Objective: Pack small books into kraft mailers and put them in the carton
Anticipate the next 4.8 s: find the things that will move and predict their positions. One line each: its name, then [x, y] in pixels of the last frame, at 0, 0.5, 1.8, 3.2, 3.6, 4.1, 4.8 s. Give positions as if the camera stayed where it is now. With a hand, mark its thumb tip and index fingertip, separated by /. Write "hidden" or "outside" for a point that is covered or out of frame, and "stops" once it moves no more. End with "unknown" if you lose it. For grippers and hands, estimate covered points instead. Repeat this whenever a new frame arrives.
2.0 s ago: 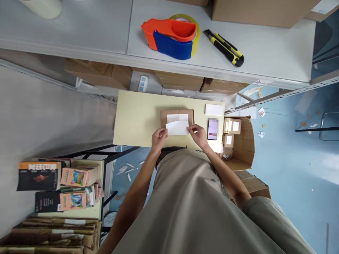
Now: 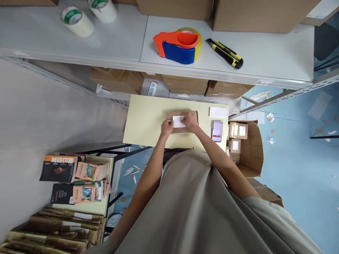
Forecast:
small kraft mailer box: [182, 121] [182, 121] [180, 123] [198, 155] [221, 164] [236, 168] [238, 147]
white shipping label: [181, 121] [181, 122] [177, 123] [198, 152] [219, 162] [233, 168] [238, 147]
left hand: [173, 121]/[174, 122] [173, 122]/[174, 122] [175, 127]/[170, 124] [186, 159]/[185, 159] [221, 171]/[219, 170] [251, 170]/[249, 167] [241, 167]/[236, 165]
right hand: [183, 122]/[183, 121] [178, 119]/[179, 120] [175, 122]/[177, 118] [215, 174]/[214, 169] [252, 183]/[246, 179] [269, 188]/[260, 185] [258, 173]/[251, 175]

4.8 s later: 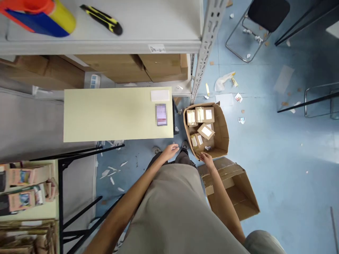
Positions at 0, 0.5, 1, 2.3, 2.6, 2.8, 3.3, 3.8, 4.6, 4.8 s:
black crossword book: [4, 205] [4, 205] [4, 205] [4, 205] [5, 210] [8, 208] outside outside [18, 132] [35, 122]
left hand: [182, 148]/[180, 147] [114, 151]/[123, 145] outside/[13, 192] [9, 216]/[15, 216] outside/[0, 219] outside outside outside outside/[1, 139] outside/[12, 129]
right hand: [201, 151]/[199, 154] [134, 146]/[139, 143] [11, 178]/[30, 170] unknown

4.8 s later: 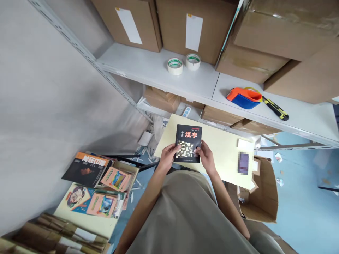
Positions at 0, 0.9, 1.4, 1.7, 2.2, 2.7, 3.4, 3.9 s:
black crossword book: [188, 144] [200, 139] [195, 138] [197, 139] [199, 144] [198, 148] [199, 146] [198, 141]
left hand: [182, 145]/[182, 147] [189, 140]/[189, 140] [194, 143]/[193, 141] [197, 148]/[197, 140] [190, 144]/[188, 138] [188, 146]/[185, 146] [186, 144]/[186, 140] [187, 140]/[184, 142]
right hand: [198, 146]/[198, 141] [209, 138]/[204, 138] [202, 141]/[201, 137] [201, 143]/[199, 147] [210, 144]/[205, 146] [210, 149]/[205, 145] [214, 147]/[211, 140] [210, 144]/[206, 150]

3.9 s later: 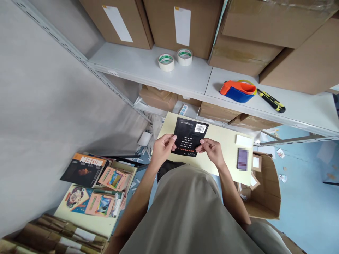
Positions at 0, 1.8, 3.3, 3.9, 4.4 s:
black crossword book: [189, 137] [168, 139] [177, 129] stops
white foam wrapping sheet: [157, 126] [157, 126] [157, 126] [157, 126] [154, 134]
left hand: [178, 136]/[176, 139] [172, 141]/[171, 139] [167, 132]/[170, 128] unknown
right hand: [201, 140]/[199, 146] [171, 146]/[171, 148] [181, 134]/[183, 134] [153, 126]/[154, 126] [159, 138]/[160, 138]

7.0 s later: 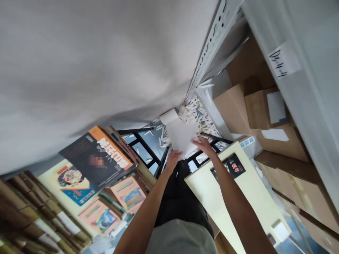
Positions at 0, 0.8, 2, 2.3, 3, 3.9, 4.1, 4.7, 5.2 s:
black crossword book: [229, 169] [229, 169] [229, 169] [229, 169] [229, 169] [229, 169] [229, 168] [241, 167] [262, 211]
white foam wrapping sheet: [182, 136] [253, 240] [281, 253] [255, 224] [248, 216] [245, 211] [247, 212] [248, 213] [267, 234]
left hand: [183, 152]/[180, 154] outside outside [246, 240]/[249, 225] [221, 195]/[225, 181] [225, 174]/[223, 173] [232, 163]/[229, 155] [245, 163]/[244, 160] [287, 229]/[277, 216]
right hand: [190, 140]/[192, 142] outside/[305, 229] outside [265, 236]/[260, 233] [263, 232]/[267, 229] [218, 182]/[215, 192] [219, 182]/[215, 193] [221, 181]/[216, 191] [254, 213]/[243, 209]

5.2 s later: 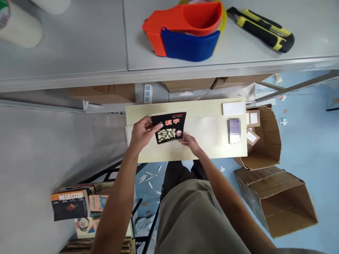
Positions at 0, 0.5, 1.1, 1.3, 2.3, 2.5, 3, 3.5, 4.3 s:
black crossword book: [169, 128] [200, 140] [192, 134] [192, 133] [191, 132] [191, 132] [191, 133] [190, 133] [181, 134]
white foam wrapping sheet: [177, 138] [177, 138] [177, 138] [175, 138] [167, 140] [167, 141] [166, 138] [163, 140] [146, 147]
left hand: [163, 125]/[157, 124] [195, 135]/[190, 134] [187, 130]/[183, 129] [187, 130]/[183, 129] [188, 135]/[186, 137] [189, 136]/[189, 138] [187, 136]/[186, 136] [199, 146]/[196, 135] [182, 146]/[180, 143]
right hand: [185, 131]/[180, 137] [207, 143]/[207, 143] [208, 135]/[207, 135] [214, 136]/[216, 135] [191, 140]/[189, 141] [194, 142]/[191, 142] [195, 128]/[199, 129] [195, 127]/[198, 129] [184, 124]/[181, 121]

